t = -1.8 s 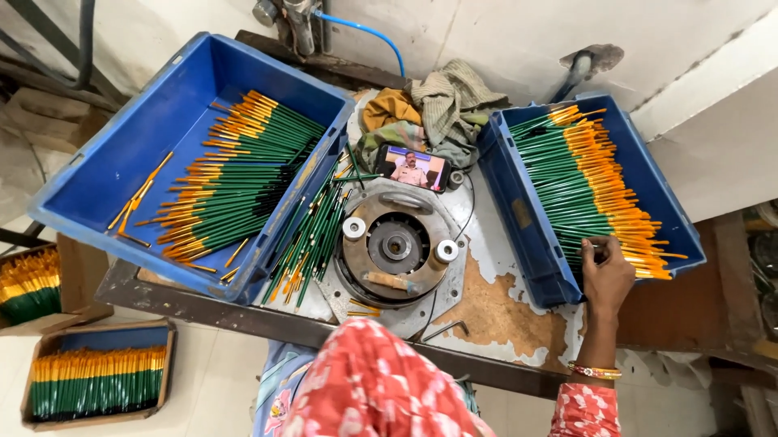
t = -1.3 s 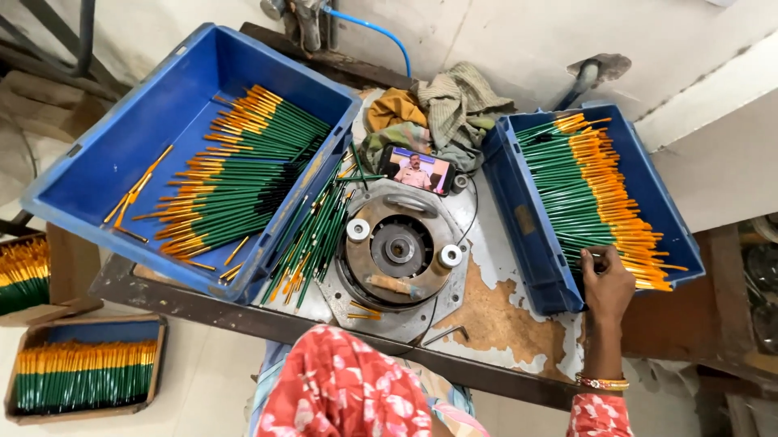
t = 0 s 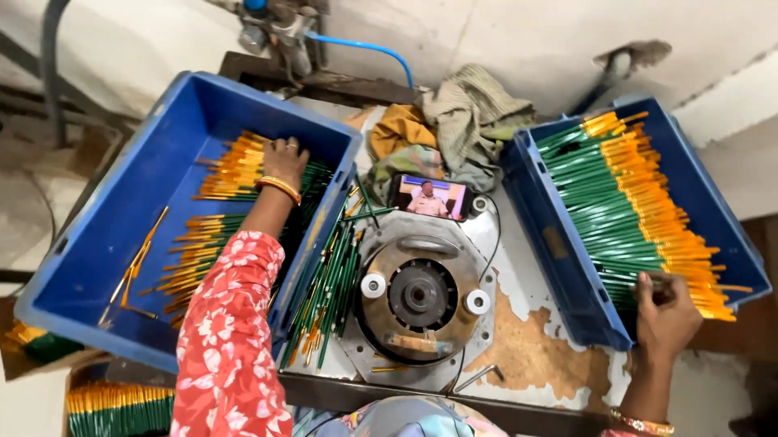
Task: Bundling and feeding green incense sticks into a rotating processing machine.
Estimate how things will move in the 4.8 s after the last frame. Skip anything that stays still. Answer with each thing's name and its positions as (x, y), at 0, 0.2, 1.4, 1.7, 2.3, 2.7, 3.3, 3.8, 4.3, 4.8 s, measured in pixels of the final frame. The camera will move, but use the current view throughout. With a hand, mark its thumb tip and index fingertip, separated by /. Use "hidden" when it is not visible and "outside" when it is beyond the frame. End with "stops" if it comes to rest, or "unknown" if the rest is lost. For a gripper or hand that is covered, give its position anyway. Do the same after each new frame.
large bundle of green brushes with orange tips: (258, 170) (263, 171) (237, 206) (205, 172) (182, 206) (246, 320) (326, 352) (350, 388) (347, 407) (339, 394)
left hand: (299, 167)/(306, 149) (286, 178)/(299, 152) (260, 214)/(229, 185) (233, 162)/(205, 137) (154, 176)/(155, 175) (201, 275)/(214, 257) (299, 313)/(307, 288) (350, 354)/(350, 324) (367, 395)/(358, 361) (346, 367)/(342, 347)
right hand: (642, 278)/(646, 282) (643, 274)/(648, 277) (639, 279)/(643, 285) (640, 280)/(642, 279) (643, 283)/(645, 282) (645, 266)/(640, 267) (369, 380)/(362, 349) (375, 377)/(374, 344) (380, 254)/(377, 257) (355, 279)/(359, 259)

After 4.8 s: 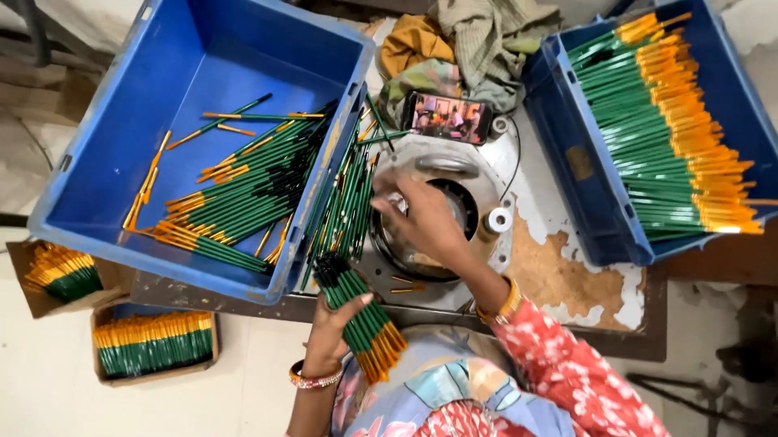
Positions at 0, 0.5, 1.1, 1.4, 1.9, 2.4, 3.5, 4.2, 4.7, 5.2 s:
large bundle of green brushes with orange tips: (359, 318) (356, 303) (348, 312) (354, 312) (366, 312) (347, 315) (378, 305) (357, 314) (362, 317) (384, 314)
small bunch of green brushes with orange tips: hidden (458, 239) (442, 230) (444, 226) (462, 254) (502, 239) (420, 290) (446, 227) (440, 226) (424, 300)
left hand: (364, 293)/(358, 274) (387, 292)/(365, 266) (357, 286)/(353, 275) (362, 288)/(363, 281) (386, 304)/(371, 278) (351, 287)/(352, 278) (396, 315)/(388, 291) (362, 293)/(357, 283) (374, 299)/(368, 285) (409, 320)/(400, 289)
right hand: (375, 204)/(380, 183) (459, 241)/(462, 236) (445, 234)/(443, 227) (436, 229)/(440, 223) (448, 253)/(443, 250) (492, 233)/(494, 229) (417, 295)/(420, 274) (450, 235)/(445, 218) (441, 235)/(439, 221) (423, 314)/(426, 297)

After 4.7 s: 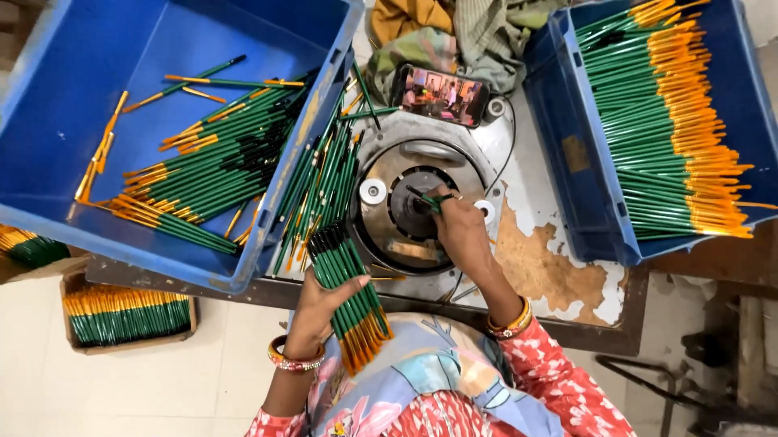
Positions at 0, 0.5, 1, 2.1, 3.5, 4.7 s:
large bundle of green brushes with orange tips: (348, 297) (372, 294) (342, 305) (324, 257) (326, 322) (360, 312)
small bunch of green brushes with orange tips: (433, 203) (414, 281) (463, 214) (463, 266) (442, 210) (418, 272)
left hand: (362, 279)/(354, 264) (397, 301)/(389, 268) (348, 279)/(346, 271) (341, 239)/(329, 227) (344, 305)/(341, 291) (386, 317)/(378, 288)
right hand: (434, 211)/(433, 196) (413, 296)/(416, 278) (462, 223)/(456, 209) (448, 262)/(447, 269) (441, 217)/(438, 197) (412, 263)/(412, 253)

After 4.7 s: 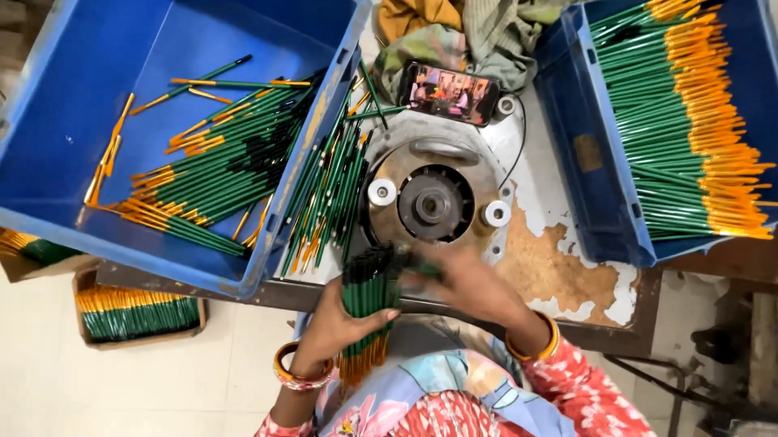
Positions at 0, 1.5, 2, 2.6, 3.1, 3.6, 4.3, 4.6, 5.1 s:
large bundle of green brushes with orange tips: (366, 310) (344, 306) (338, 297) (343, 297) (345, 309) (339, 292) (338, 301) stops
small bunch of green brushes with orange tips: (425, 269) (445, 207) (528, 199) (444, 206) (460, 233) (540, 211) (436, 215) (460, 219) (535, 213)
left hand: (393, 315)/(385, 285) (363, 291)/(358, 274) (358, 285)/(351, 273) (357, 278)/(352, 266) (365, 292)/(363, 273) (360, 280)/(354, 267) (351, 279)/(347, 268) (361, 296)/(355, 274) (352, 276)/(346, 255)
right hand: (419, 260)/(419, 249) (444, 216)/(445, 194) (496, 204)/(500, 200) (449, 214)/(448, 197) (441, 226)/(449, 215) (503, 213)/(508, 205) (438, 221)/(442, 202) (443, 217)/(452, 204) (502, 204)/(514, 197)

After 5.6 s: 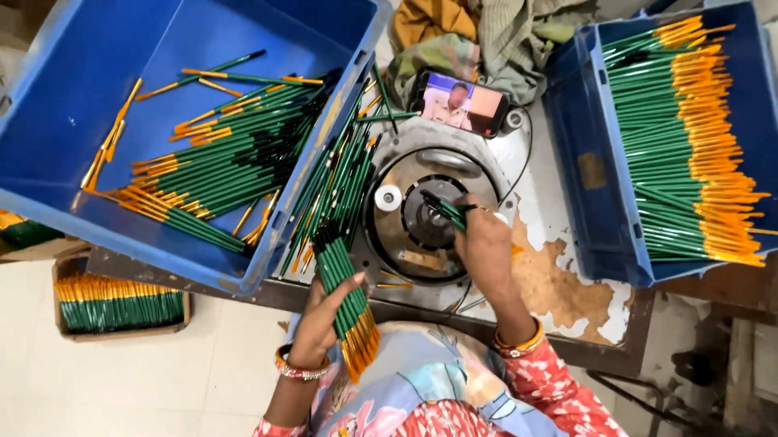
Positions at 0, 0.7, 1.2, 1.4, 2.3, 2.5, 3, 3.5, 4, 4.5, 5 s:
large bundle of green brushes with orange tips: (344, 301) (363, 307) (353, 303) (353, 302) (346, 300) (348, 298) (347, 302) (346, 301) (342, 281) (355, 292) (375, 312)
small bunch of green brushes with orange tips: (455, 215) (435, 274) (480, 247) (471, 235) (564, 234) (464, 219) (454, 217) (506, 261) (694, 169) (681, 183) hidden
left hand: (358, 276)/(352, 261) (386, 307)/(380, 281) (372, 284)/(368, 276) (372, 283)/(368, 275) (364, 287)/(354, 265) (367, 287)/(358, 266) (363, 285)/(353, 265) (359, 286)/(355, 274) (358, 269)/(350, 251) (371, 276)/(363, 260) (404, 313)/(397, 297)
right hand: (456, 227)/(460, 205) (421, 286)/(436, 273) (468, 261)/(461, 240) (460, 245)/(462, 222) (529, 215)/(534, 217) (466, 225)/(468, 202) (454, 228)/(459, 204) (500, 269)/(512, 234) (655, 167)/(691, 138) (666, 201)/(653, 160) (529, 242)/(521, 219)

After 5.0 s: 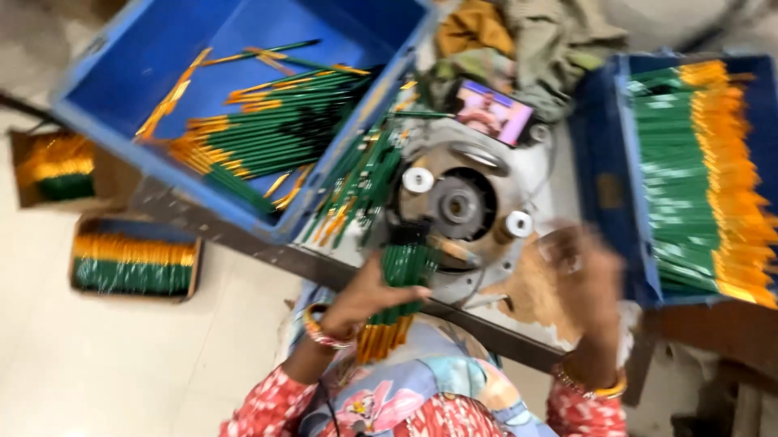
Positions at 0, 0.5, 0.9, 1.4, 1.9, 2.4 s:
large bundle of green brushes with orange tips: (399, 289) (408, 293) (374, 277) (371, 278) stops
few green brushes with orange tips: hidden (456, 278) (546, 231) (489, 218) (499, 247) (546, 236)
left hand: (426, 294)/(421, 279) (432, 315)/(425, 295) (387, 263)/(388, 250) (388, 268)/(380, 252) (400, 285)/(394, 271) (386, 272)/(383, 255)
right hand: (556, 249)/(552, 225) (457, 275)/(458, 275) (576, 227)/(570, 230) (480, 217)/(489, 218) (504, 229)/(496, 229) (548, 239)/(554, 237)

